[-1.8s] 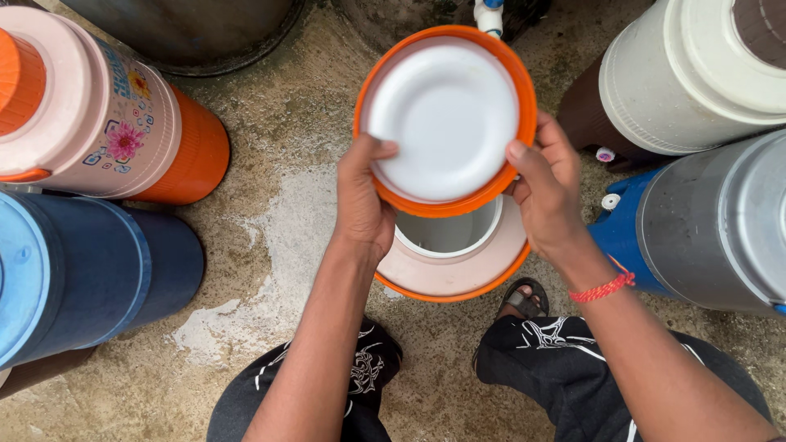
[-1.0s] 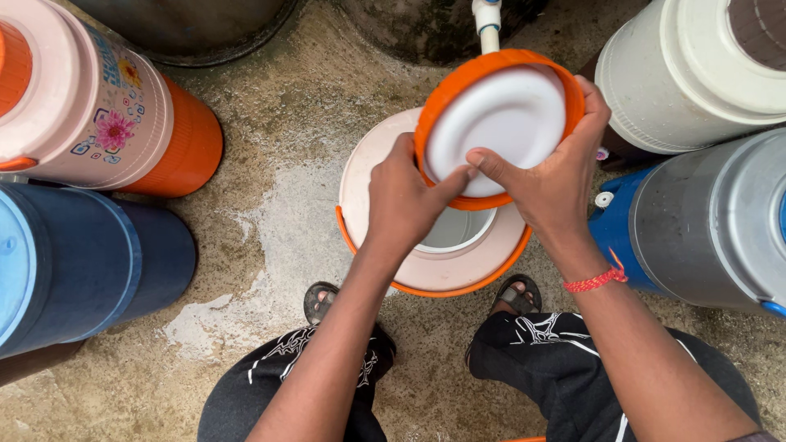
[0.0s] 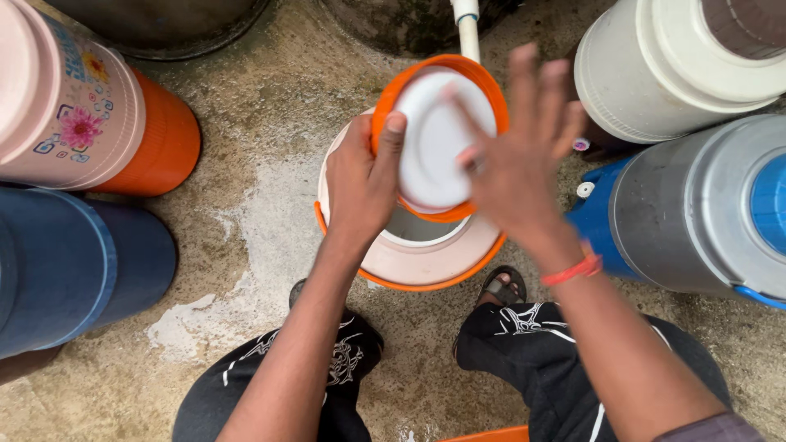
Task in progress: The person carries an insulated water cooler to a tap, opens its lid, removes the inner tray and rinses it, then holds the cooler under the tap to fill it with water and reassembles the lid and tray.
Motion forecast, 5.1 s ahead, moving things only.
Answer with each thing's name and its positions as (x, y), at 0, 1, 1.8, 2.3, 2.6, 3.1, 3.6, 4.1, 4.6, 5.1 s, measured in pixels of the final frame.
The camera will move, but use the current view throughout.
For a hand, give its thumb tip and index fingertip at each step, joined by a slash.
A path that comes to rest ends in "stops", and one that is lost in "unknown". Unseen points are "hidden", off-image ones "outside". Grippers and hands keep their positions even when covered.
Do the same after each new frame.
orange cooler lid with white insert: (440, 138) (418, 114) (574, 63) outside outside outside stops
plain pink and orange water cooler: (415, 221) (415, 221) (415, 221) (417, 191) (418, 193) (420, 195) (417, 197) (419, 234) (371, 194) (365, 188)
left hand: (400, 118)/(391, 138) (359, 104)/(370, 127) (455, 169)/(439, 162) (476, 263)/(443, 238) (477, 261)/(446, 236) (352, 142)/(364, 126) (316, 136)/(328, 126) (303, 138)/(308, 123) (190, 153)/(177, 172) (176, 147)/(205, 154)
right hand: (464, 151)/(452, 97) (451, 140)/(450, 94) (629, 84)/(606, 86) outside outside/(779, 49) (399, 238)/(423, 190) (382, 249)/(412, 255) (438, 176)/(461, 208) (502, 132)/(486, 160) (523, 132)/(494, 142)

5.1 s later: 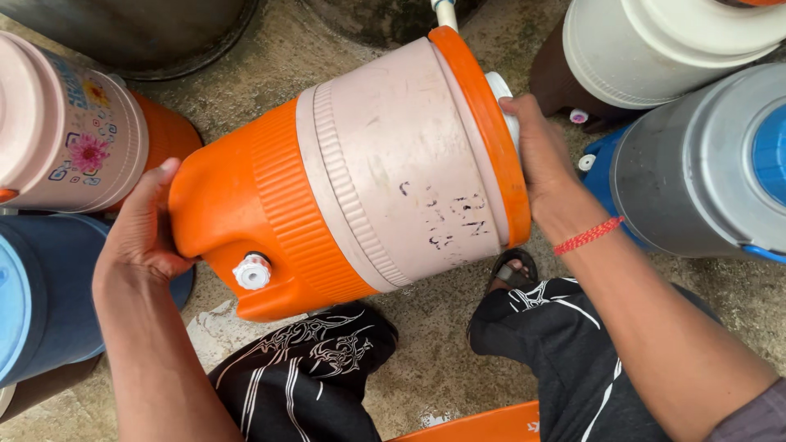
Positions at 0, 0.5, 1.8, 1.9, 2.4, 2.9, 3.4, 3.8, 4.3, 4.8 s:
plain pink and orange water cooler: (356, 178) (326, 187) (420, 161) (418, 165) (422, 169) (432, 179) (430, 189) (416, 211) (413, 229) (417, 221)
left hand: (173, 157)/(204, 161) (229, 148)/(210, 144) (464, 231)/(477, 183) (461, 245)/(473, 187) (315, 120)/(402, 115) (365, 192)/(286, 152) (372, 200)/(316, 164) (364, 228)/(307, 206) (377, 243)/(306, 211) (428, 150)/(387, 129)
right hand: (507, 104)/(481, 118) (484, 116)/(459, 132) (628, 51)/(623, 57) (631, 41)/(622, 30) (567, 55)/(570, 49) (500, 176)/(548, 122) (494, 188)/(533, 135) (479, 206)/(516, 155) (474, 229)/(508, 175) (676, 16)/outside

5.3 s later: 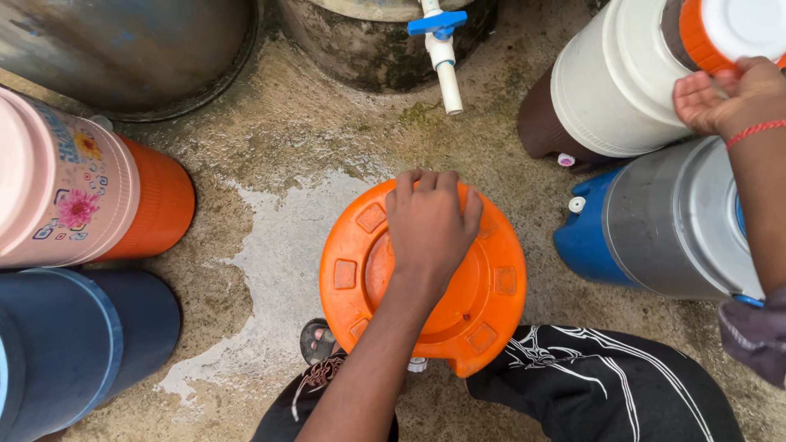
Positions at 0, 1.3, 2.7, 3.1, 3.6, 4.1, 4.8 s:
orange cooler lid with white insert: (739, 29) (504, 120) (442, 146) (444, 144) (445, 146) (447, 154) (447, 163)
plain pink and orange water cooler: (422, 275) (421, 273) (440, 274) stops
blue tap valve handle: (437, 23) (437, 23) (450, 14) (448, 10) (447, 8) (445, 10) (441, 12)
left hand: (473, 196)/(454, 181) (454, 165)/(433, 159) (454, 20)/(416, 29) (454, 13)/(416, 27) (452, 10)/(411, 30) (443, 16)/(403, 28) (445, 31)/(411, 7)
right hand: (746, 59)/(720, 70) (511, 157)/(495, 163) (458, 185)/(456, 171) (459, 184)/(458, 169) (462, 185)/(460, 171) (466, 190)/(459, 177) (465, 195)/(463, 183)

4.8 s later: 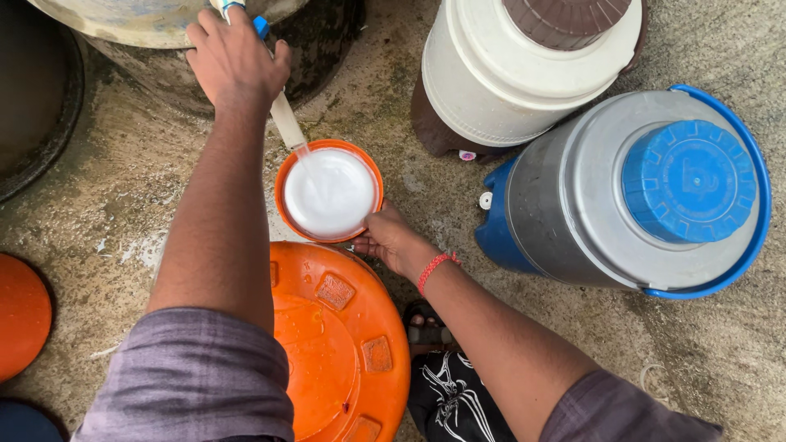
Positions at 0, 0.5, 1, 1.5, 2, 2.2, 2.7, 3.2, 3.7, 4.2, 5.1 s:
orange cooler lid with white insert: (329, 190) (329, 192) (330, 191) (332, 192) (330, 193) (329, 194) (328, 195) (350, 180) (380, 155) (260, 312) (267, 316)
blue tap valve handle: (259, 25) (258, 25) (259, 26) (258, 28) (258, 31) (259, 30) (264, 39) (239, 35) stops
left hand: (279, 44)/(229, 23) (279, 40)/(229, 34) (273, 38)/(230, 30) (266, 30)/(230, 26) (267, 32)/(237, 19) (269, 31)/(244, 31) (277, 38)/(248, 38) (294, 38)/outside (238, 336)/(164, 297) (189, 338)/(211, 321) outside/(185, 432)
right hand: (359, 219)/(356, 206) (355, 220)/(355, 205) (362, 219)/(358, 204) (365, 219)/(358, 205) (364, 220)/(360, 204) (362, 220)/(360, 203) (365, 223)/(365, 204) (376, 205)/(376, 193) (425, 183)/(412, 185) (332, 312)/(330, 310) (324, 251)/(305, 256)

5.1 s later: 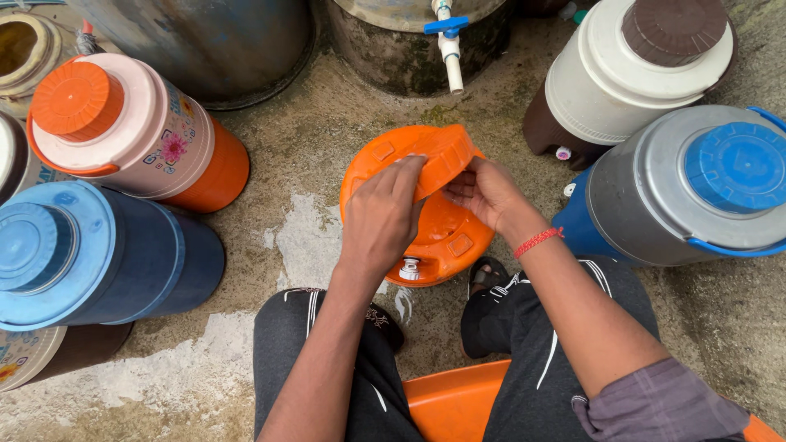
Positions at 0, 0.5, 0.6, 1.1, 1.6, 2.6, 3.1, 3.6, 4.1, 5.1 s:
orange cooler lid with white insert: (435, 162) (434, 159) (437, 150) (417, 156) (404, 173) (401, 152) (396, 141) (633, 33) (694, 25) (619, 32)
left hand: (416, 197)/(420, 156) (394, 188)/(398, 146) (393, 177)/(381, 130) (341, 150)/(360, 152) (378, 161)/(369, 146) (373, 142)/(377, 141) (353, 136)/(366, 140) (407, 164)/(406, 158) (403, 171)/(404, 165) (388, 207)/(388, 206)
right hand: (462, 158)/(447, 160) (457, 178)/(453, 136) (464, 168)/(466, 136) (465, 179)/(460, 159) (473, 190)/(441, 153) (387, 228)/(374, 185) (412, 211)/(442, 114) (667, 38)/(650, 28) (726, 19)/(729, 31) (416, 216)/(408, 179)

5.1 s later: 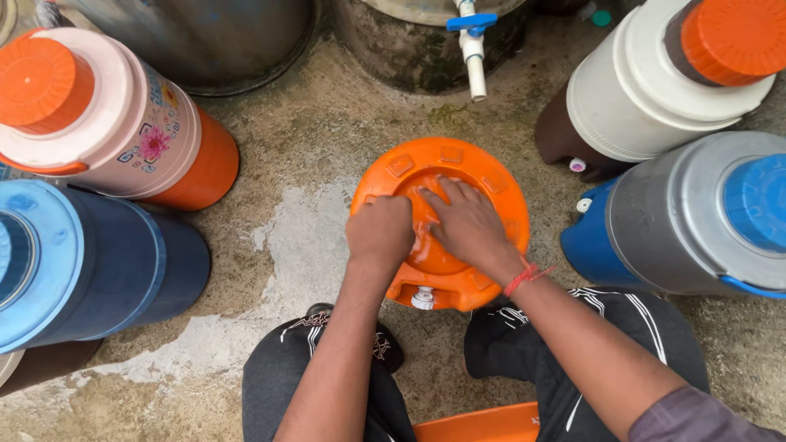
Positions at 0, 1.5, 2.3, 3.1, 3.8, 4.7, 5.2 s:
left hand: (398, 222)/(398, 220) (402, 192)/(406, 183) (392, 186)/(397, 178) (362, 166)/(365, 154) (381, 151)/(389, 141) (435, 213)/(442, 184) (451, 253)/(439, 207)
right hand: (428, 233)/(421, 192) (431, 232)/(425, 214) (477, 243)/(463, 247) (461, 235)/(450, 232) (440, 262)/(426, 239) (456, 268)/(441, 271) (460, 189)/(480, 155)

